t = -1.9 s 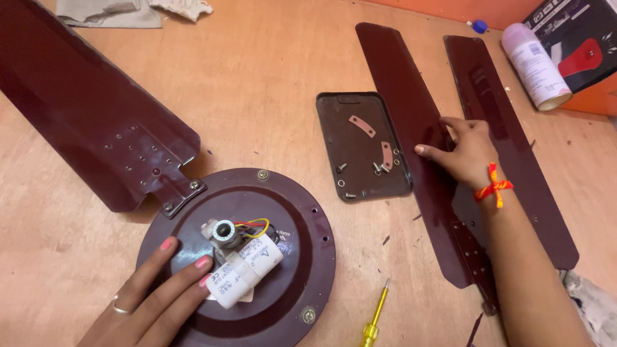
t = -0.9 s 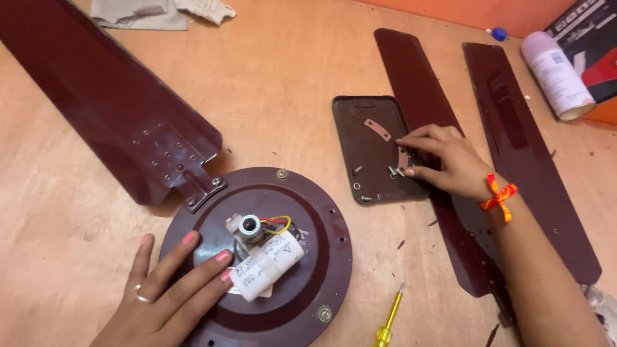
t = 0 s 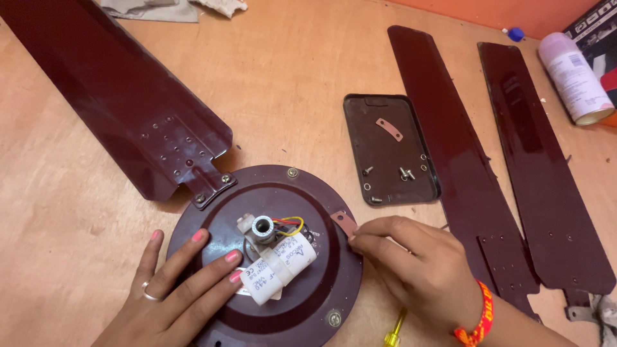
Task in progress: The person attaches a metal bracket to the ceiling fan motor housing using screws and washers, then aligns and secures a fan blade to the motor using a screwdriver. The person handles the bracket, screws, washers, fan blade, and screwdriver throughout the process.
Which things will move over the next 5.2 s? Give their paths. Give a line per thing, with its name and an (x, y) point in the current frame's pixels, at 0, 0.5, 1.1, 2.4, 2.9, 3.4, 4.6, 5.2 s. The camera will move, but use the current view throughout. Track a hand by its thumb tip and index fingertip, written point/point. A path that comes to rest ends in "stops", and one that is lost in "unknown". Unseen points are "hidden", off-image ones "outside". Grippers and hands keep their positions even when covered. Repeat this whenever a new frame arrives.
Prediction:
curved pink two-hole bracket: (346, 226) (340, 224) (352, 247) (361, 279) (363, 278) stops
small metal ring washer: (424, 168) (424, 168) (427, 167) (344, 209) stops
small metal ring washer: (422, 157) (422, 157) (422, 157) (422, 157) (422, 157) (422, 157) (425, 163) (365, 228)
left hand: (215, 317)/(234, 271) (363, 319)/(367, 291) (360, 284)/(359, 261) (359, 288)/(363, 299) (361, 289)/(360, 296) (363, 288)/(360, 298) (361, 289)/(360, 295) (357, 288)/(361, 295)
right hand: (364, 257)/(356, 239) (421, 197)/(418, 176) (434, 174)/(432, 167) (353, 209)/(350, 204) (355, 212)/(359, 213) (353, 209)/(356, 212) (433, 172)/(429, 165) (381, 231)/(371, 225)

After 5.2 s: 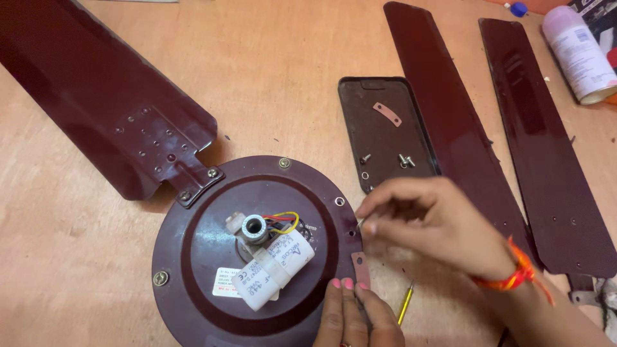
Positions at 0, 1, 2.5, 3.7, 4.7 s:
curved pink two-hole bracket: (362, 270) (361, 272) (373, 286) (357, 236) (349, 205)
small metal ring washer: (360, 223) (352, 235) stops
left hand: (353, 285)/(357, 292) (358, 284)/(359, 292) (381, 281)/(384, 296) (346, 281)/(333, 251) (329, 257)/(323, 236)
right hand: (377, 225)/(367, 218) (364, 234)/(347, 228) (391, 288)/(378, 284) (376, 272)/(376, 275) (365, 204)/(356, 195)

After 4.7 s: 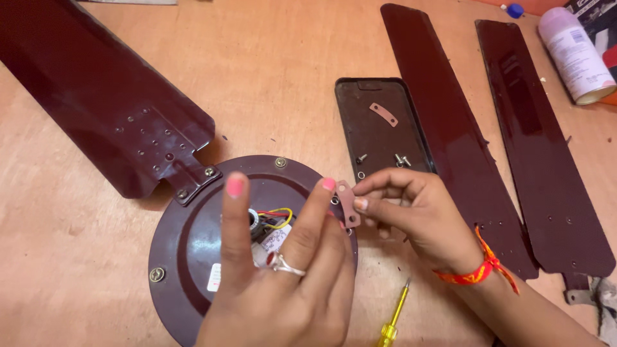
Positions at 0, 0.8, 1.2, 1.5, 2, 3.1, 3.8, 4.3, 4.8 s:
curved pink two-hole bracket: (348, 203) (347, 216) stops
left hand: (328, 251)/(322, 232) (323, 277)/(315, 252) (323, 271)/(318, 240) (324, 275)/(317, 241) (328, 276)/(321, 239) (330, 271)/(325, 233) (351, 245)/(349, 208) (337, 194)/(341, 196) (323, 186)/(340, 193)
right hand: (364, 203)/(355, 195) (363, 211)/(356, 206) (362, 212)/(355, 207) (360, 207)/(354, 206) (360, 210)/(355, 209) (358, 215)/(360, 215) (364, 218)/(350, 204) (359, 241)/(356, 213) (354, 245)/(356, 216)

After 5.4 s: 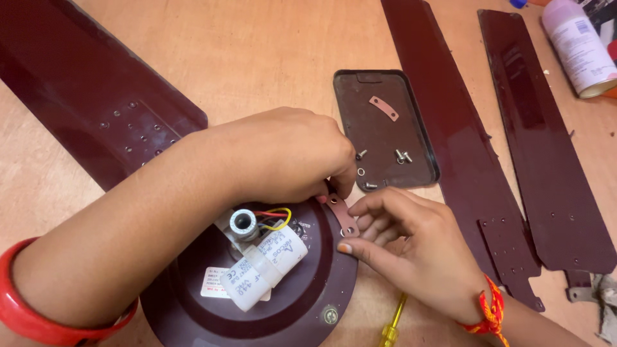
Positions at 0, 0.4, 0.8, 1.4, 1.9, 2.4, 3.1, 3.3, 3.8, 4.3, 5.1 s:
right hand: (347, 247)/(355, 216) (347, 247)/(356, 218) (347, 248)/(355, 221) (373, 209)/(365, 197) (369, 245)/(340, 233) (380, 253)/(341, 232) (374, 253)/(347, 233) (374, 254)/(348, 234) (373, 256)/(344, 234) (435, 145)/(429, 136) (404, 166)/(396, 151)

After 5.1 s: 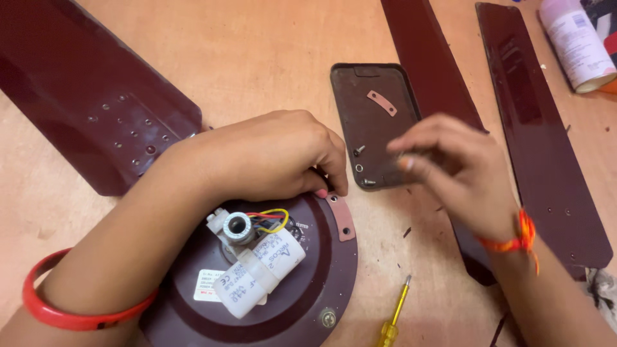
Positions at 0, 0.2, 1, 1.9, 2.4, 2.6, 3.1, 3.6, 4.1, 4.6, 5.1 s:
short silver screw: (399, 157) (355, 201) (330, 200) (329, 201) (330, 201) (330, 201) (330, 201) hidden hidden hidden (332, 198)
left hand: (316, 195)/(344, 192) (316, 197)/(343, 193) (316, 199)/(336, 191) (316, 196)/(338, 190) (317, 197)/(339, 191) (316, 197)/(339, 191) (316, 196)/(335, 187) (317, 193)/(336, 186) (316, 196)/(333, 186) (317, 198)/(334, 188) (315, 197)/(341, 194)
right hand: (402, 160)/(394, 145) (371, 204)/(364, 188) (342, 204)/(336, 196) (354, 204)/(340, 187) (354, 212)/(339, 188) (351, 215)/(337, 194) (351, 210)/(338, 189) (355, 209)/(326, 190) (353, 214)/(326, 197) (357, 205)/(337, 190) (418, 162)/(403, 143)

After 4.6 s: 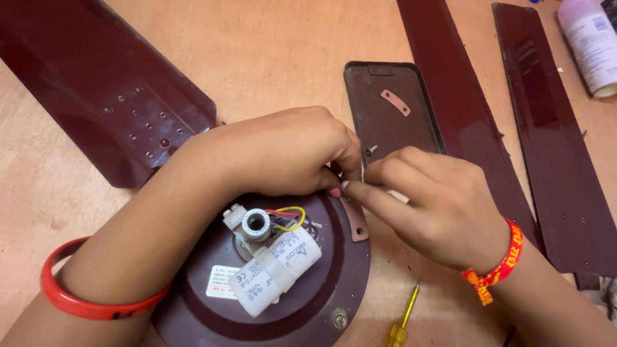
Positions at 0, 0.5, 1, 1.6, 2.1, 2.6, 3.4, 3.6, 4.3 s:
short silver screw: (410, 152) (410, 152) (436, 141) (361, 227) stops
right hand: (373, 200)/(353, 185) (433, 159)/(418, 140) (440, 149)/(430, 136) (374, 229)/(360, 212) (377, 231)/(360, 210) (376, 233)/(359, 212) (386, 232)/(375, 209) (381, 232)/(372, 217) (374, 237)/(367, 225)

